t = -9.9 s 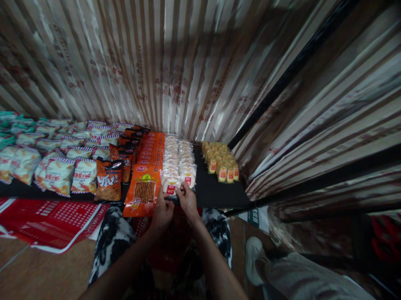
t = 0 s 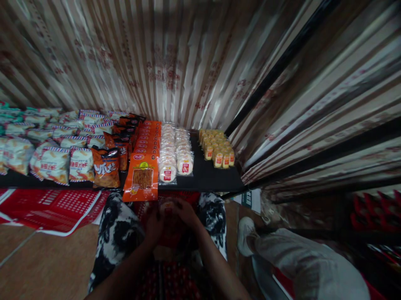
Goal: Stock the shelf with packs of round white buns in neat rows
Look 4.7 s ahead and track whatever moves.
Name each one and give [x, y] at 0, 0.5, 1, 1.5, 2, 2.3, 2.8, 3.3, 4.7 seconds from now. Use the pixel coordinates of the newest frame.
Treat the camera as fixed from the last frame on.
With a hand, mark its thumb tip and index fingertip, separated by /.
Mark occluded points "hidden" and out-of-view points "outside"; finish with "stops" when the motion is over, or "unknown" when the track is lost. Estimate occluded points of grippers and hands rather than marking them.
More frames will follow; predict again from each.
clear pack of round white bun with red label: [167, 209] [170, 208] [173, 206] [174, 198] [178, 189] [185, 190] [188, 185] [192, 181] [189, 176]
left hand: [163, 210]/[163, 209] [165, 211]/[165, 210] [166, 211]/[166, 208] [163, 209]/[166, 199] [167, 201]/[170, 192] [173, 201]/[178, 191] [180, 194]/[182, 185] [183, 191]/[185, 183] [182, 187]/[182, 177]
right hand: [173, 207]/[169, 201] [175, 209]/[173, 206] [176, 205]/[174, 202] [178, 197]/[176, 194] [181, 192]/[181, 187] [187, 192]/[188, 185] [192, 186]/[192, 180] [196, 184]/[196, 177] [193, 178]/[194, 173]

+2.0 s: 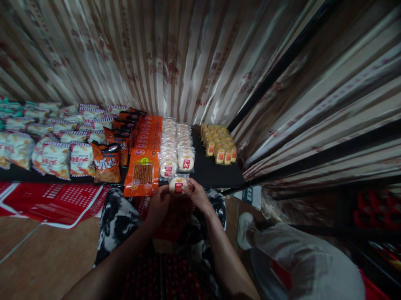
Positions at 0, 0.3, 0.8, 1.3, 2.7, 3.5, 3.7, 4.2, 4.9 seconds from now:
clear pack of round white bun with red label: [179, 185] [185, 186] [189, 181] [192, 177] [189, 172] [187, 169] stops
left hand: [168, 196]/[170, 187] [174, 196]/[178, 187] [180, 190]/[183, 181] [183, 187]/[186, 178] [183, 183]/[183, 173] [185, 186]/[189, 178] stops
right hand: [181, 187]/[181, 183] [187, 188]/[189, 181] [193, 182]/[193, 176] [197, 180]/[197, 173] [194, 174]/[195, 169] [192, 171]/[193, 167] stops

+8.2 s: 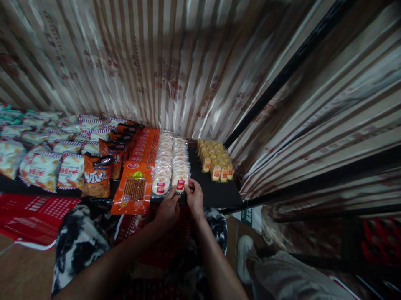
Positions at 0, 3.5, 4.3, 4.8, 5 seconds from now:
clear pack of round white bun with red label: hidden hidden [171, 221] [178, 216] [186, 210]
left hand: [175, 204]/[182, 196] [155, 220]/[157, 221] [167, 219]/[165, 218] [172, 212]/[172, 215] [180, 205]/[179, 207]

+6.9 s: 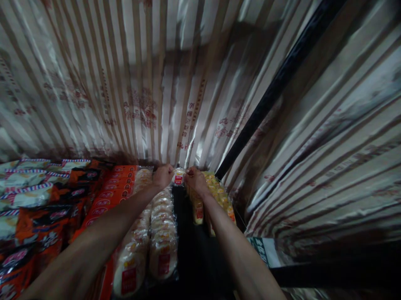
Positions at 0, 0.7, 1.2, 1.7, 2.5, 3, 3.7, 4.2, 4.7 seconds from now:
left hand: [172, 173]/[174, 172] [173, 175]/[173, 176] [170, 174]/[171, 170] [171, 175]/[171, 173] [170, 176]/[171, 174] [170, 177]/[171, 172] [167, 182]/[174, 179] [167, 212]/[173, 214] [168, 264]/[176, 255]
right hand: [187, 175]/[186, 173] [185, 175]/[184, 174] [181, 171]/[181, 172] [181, 176]/[178, 171] [180, 193]/[174, 185] [181, 193]/[174, 185] [180, 194]/[174, 189] [182, 195]/[177, 190] [181, 201]/[176, 196]

